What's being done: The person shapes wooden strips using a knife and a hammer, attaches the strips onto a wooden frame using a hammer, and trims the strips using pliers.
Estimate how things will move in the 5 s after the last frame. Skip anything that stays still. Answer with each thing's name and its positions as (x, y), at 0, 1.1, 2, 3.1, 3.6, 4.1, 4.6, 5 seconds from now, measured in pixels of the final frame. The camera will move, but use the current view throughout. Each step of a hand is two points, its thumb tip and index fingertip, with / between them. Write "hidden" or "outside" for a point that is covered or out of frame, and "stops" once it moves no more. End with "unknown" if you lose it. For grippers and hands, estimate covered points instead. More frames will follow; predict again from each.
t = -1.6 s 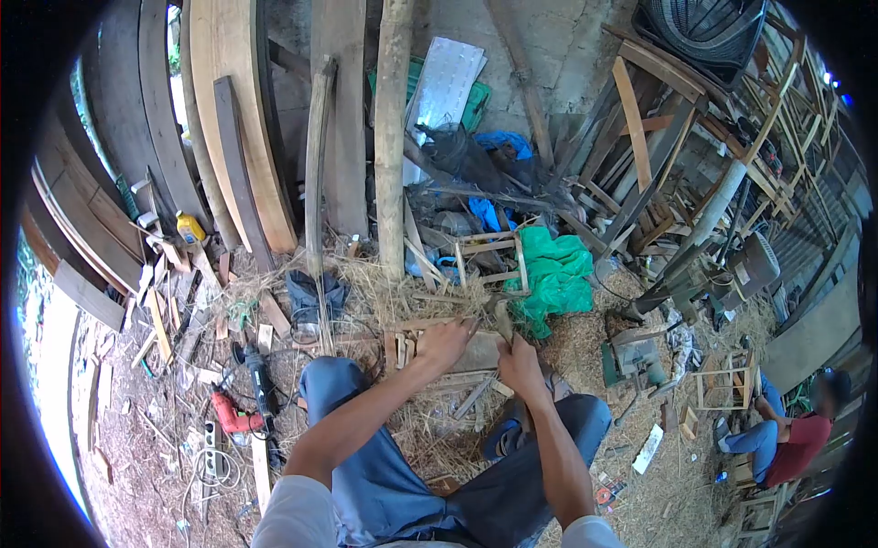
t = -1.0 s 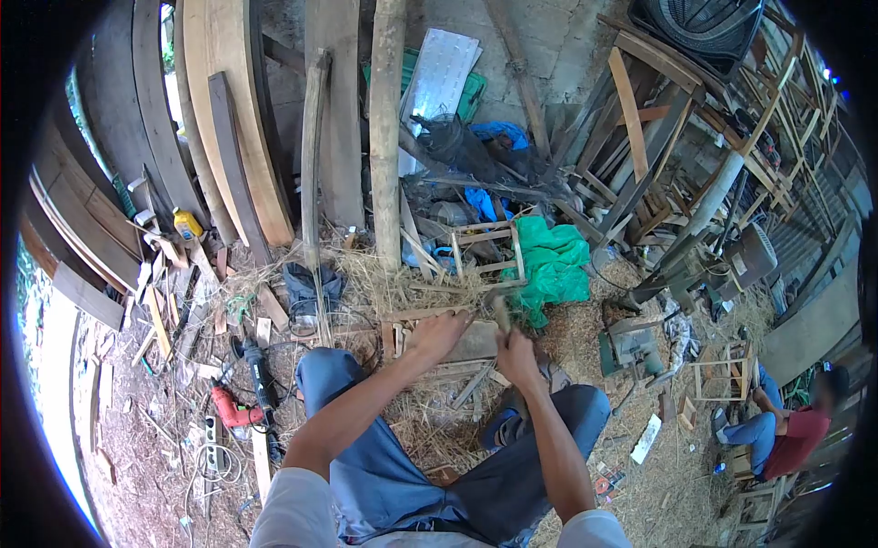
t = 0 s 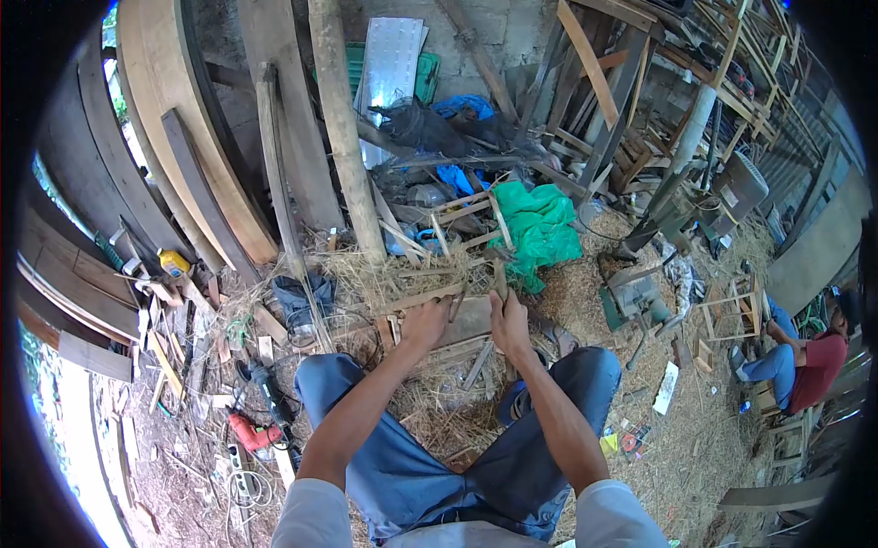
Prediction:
wooden-handled hammer: (499, 278) hidden hidden hidden (540, 287) stops
black-handled knife: (457, 304) (468, 305) (484, 295) (470, 316) stops
left hand: (445, 310)/(446, 301) (441, 321)/(443, 314) (465, 302)/(459, 294) (461, 313)/(455, 302) (461, 315)/(453, 306) (461, 323)/(458, 311) (458, 319)/(454, 310) (462, 310)/(454, 304)
right hand: (493, 295)/(497, 300) (468, 320)/(475, 323) (476, 304)/(477, 311) (468, 322)/(475, 330) (471, 322)/(477, 326) stops

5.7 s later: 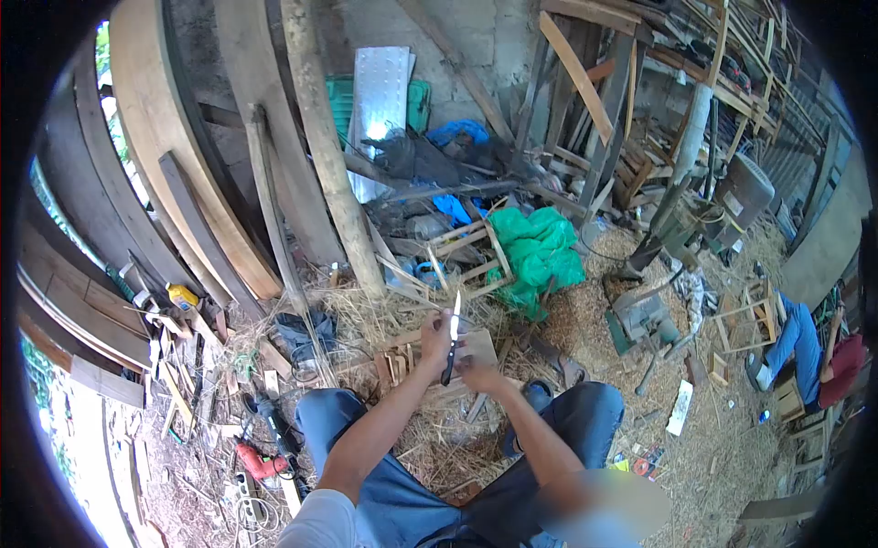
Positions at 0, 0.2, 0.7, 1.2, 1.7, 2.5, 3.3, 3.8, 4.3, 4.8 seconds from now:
black-handled knife: (453, 342) (439, 343) (420, 334) (424, 326) (444, 334) (486, 294) (508, 306) (470, 262) (414, 334) (430, 342)
short thin wooden strip: (447, 318) (428, 311) (389, 308) (400, 302) (392, 295) (437, 308) (427, 285) (434, 329) (406, 372) (440, 328)
left hand: (450, 310)/(451, 318) (430, 306)/(429, 315) (380, 292)/(380, 289) (399, 289)/(392, 288) (382, 273)/(381, 276) (433, 292)/(429, 286) (424, 293)/(426, 291) (429, 341)/(435, 338) (412, 360)/(424, 351) (434, 363)/(444, 365)
right hand: (458, 364)/(459, 363) (446, 351)/(441, 347) (429, 329)/(429, 345) (427, 335)/(442, 335) (453, 346)/(469, 345) (470, 313)/(477, 313) (510, 329)/(523, 330) (451, 294)/(451, 301) (435, 349)/(438, 340) (467, 334)/(465, 335)

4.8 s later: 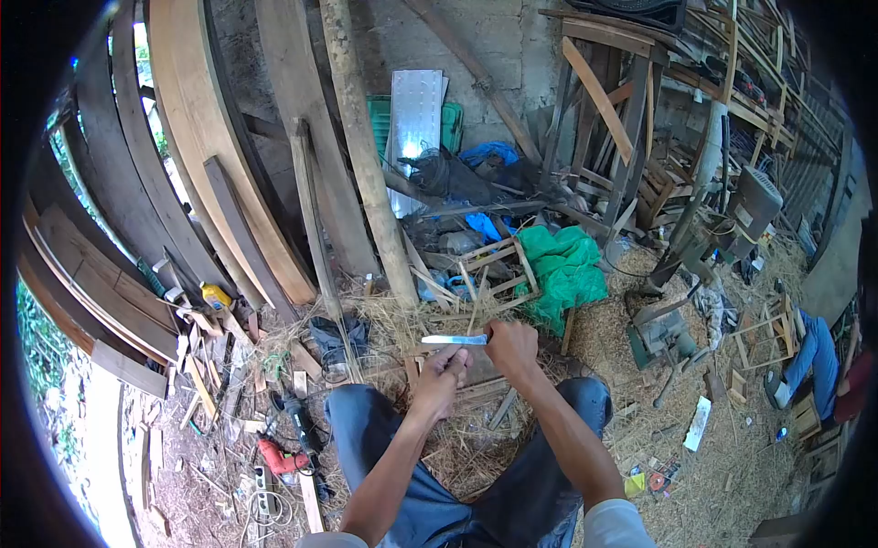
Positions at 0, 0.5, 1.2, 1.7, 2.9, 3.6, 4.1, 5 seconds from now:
black-handled knife: (461, 340) (527, 276) (491, 309) (465, 352) hidden hidden hidden (474, 250)
short thin wooden strip: (472, 323) (458, 357) (464, 360) (463, 365) (422, 302) (427, 269) (426, 271) (432, 278)
slatted wooden frame: (498, 275) (498, 275) (498, 275) (498, 275) (498, 275) (498, 275) (498, 275) (506, 248)
long bamboo stick: hidden hidden hidden hidden (426, 267) (468, 225) (545, 264) (521, 264)
left hand: (465, 354)/(474, 357) (441, 396)/(451, 380) (465, 385)/(472, 376) (466, 374)/(470, 361) (430, 313)/(430, 314) (434, 286)/(433, 287) (432, 289)/(430, 289) (435, 295)/(431, 294)
right hand: (495, 333)/(493, 335) (541, 297)/(549, 304) (516, 323)/(522, 330) (491, 351)/(495, 352) (453, 291)/(458, 293) (489, 256)/(488, 254) (562, 269)/(564, 273) (483, 261)/(491, 260)

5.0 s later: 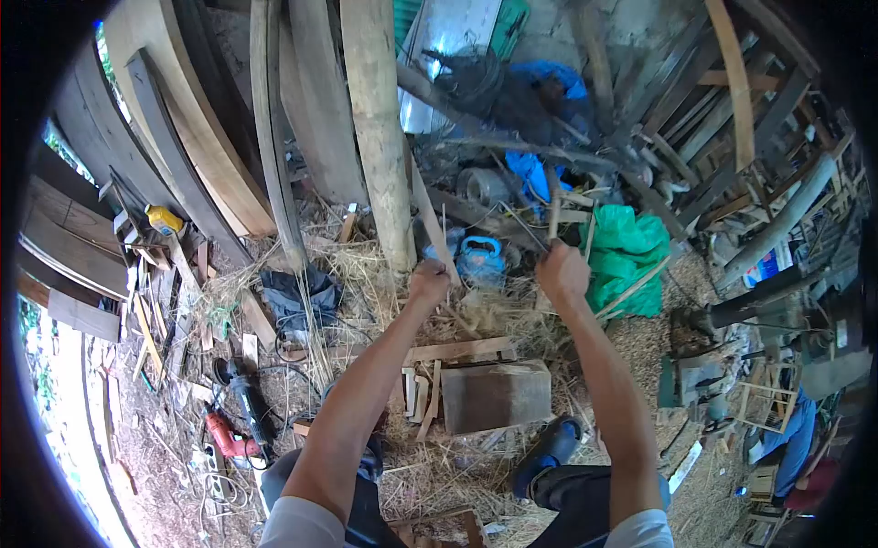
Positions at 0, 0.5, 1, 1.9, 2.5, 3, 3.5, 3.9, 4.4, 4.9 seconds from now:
wooden-handled hammer: (603, 350) (603, 350) (603, 350) (603, 350) (603, 350) (603, 350) (603, 350) (603, 350) (603, 350) (628, 337)
black-handled knife: (530, 230) (795, 308) (790, 296) (644, 299) (653, 349) (714, 466) (726, 477) (700, 438) (597, 395) (613, 404)
slatted wooden frame: (571, 230) (610, 208) (569, 200) (504, 231) (491, 266) (543, 301) (580, 350) (576, 338) (560, 316) (563, 309)
left hand: (445, 272)/(439, 269) (445, 271)/(443, 269) (430, 244)/(436, 237) (408, 241)/(421, 241) (415, 277)/(427, 281) (464, 322)/(468, 319) (591, 424)/(607, 373) (592, 418)/(606, 357) (570, 388)/(588, 333) (575, 376)/(593, 323)
right hand: (541, 255)/(553, 254) (698, 252)/(682, 248) (671, 231)/(649, 235) (580, 265)/(584, 268) (579, 309)/(585, 310) (619, 357)/(613, 358) (642, 387)/(631, 388) (644, 378)/(638, 385) (565, 401)/(564, 392) (598, 369)/(598, 359)

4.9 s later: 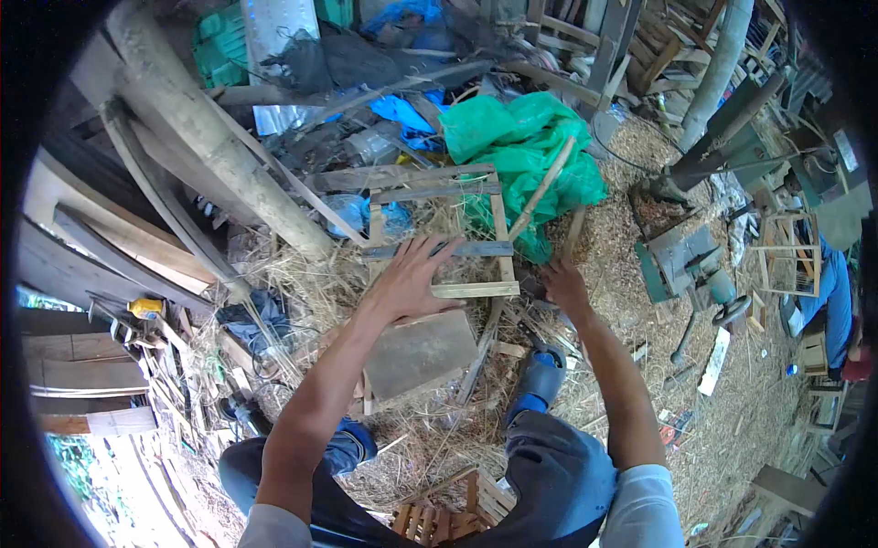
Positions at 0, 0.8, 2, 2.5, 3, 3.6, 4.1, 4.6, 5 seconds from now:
wooden-handled hammer: (572, 236) (483, 240) (347, 308) (347, 287) (375, 319) (459, 328) (372, 416) (364, 398) (359, 388)
slatted wooden frame: (439, 236) (215, 329) (223, 322) (223, 316) (257, 284) (296, 290) (336, 325) (345, 315) (342, 322)
left hand: (463, 306)/(460, 239) (138, 329)/(200, 268) (199, 326)/(188, 315) (196, 319)/(185, 313) (191, 320)/(206, 320) (238, 312)/(262, 313) (272, 322)/(299, 325) stops
right hand: (551, 283)/(546, 272) (418, 229)/(450, 252) (274, 299)/(301, 292) (274, 304)/(303, 258) (321, 265)/(335, 273) (422, 297)/(437, 302) (372, 424)/(390, 422) (362, 423)/(379, 413) (360, 412)/(377, 405)

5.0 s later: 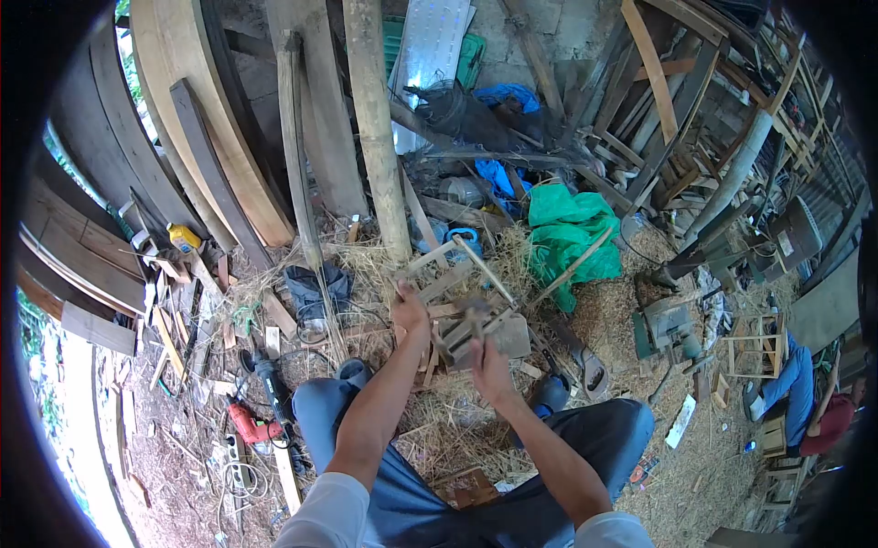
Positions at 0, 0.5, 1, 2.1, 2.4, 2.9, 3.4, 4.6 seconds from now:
wooden-handled hammer: (477, 332) (473, 353) (473, 365) (453, 356) (468, 324) (552, 311) (572, 303) (540, 309)
slatted wooden frame: (450, 297) (453, 302) (451, 295) (382, 289) (404, 273) (476, 306) (491, 297) (493, 297)
left hand: (401, 280)/(412, 295) (399, 287)/(410, 300) (402, 274)/(413, 282) (323, 300)/(344, 302) (334, 292)/(360, 292) (430, 299)/(433, 309) (468, 318)/(466, 292) (484, 292)/(482, 287)
right hand: (474, 348)/(481, 350) (474, 363)/(482, 367) (472, 386)/(481, 384) (450, 369)/(461, 374) (452, 346)/(462, 345) (534, 288)/(536, 290) (565, 289)/(561, 302) (539, 325)/(546, 326)

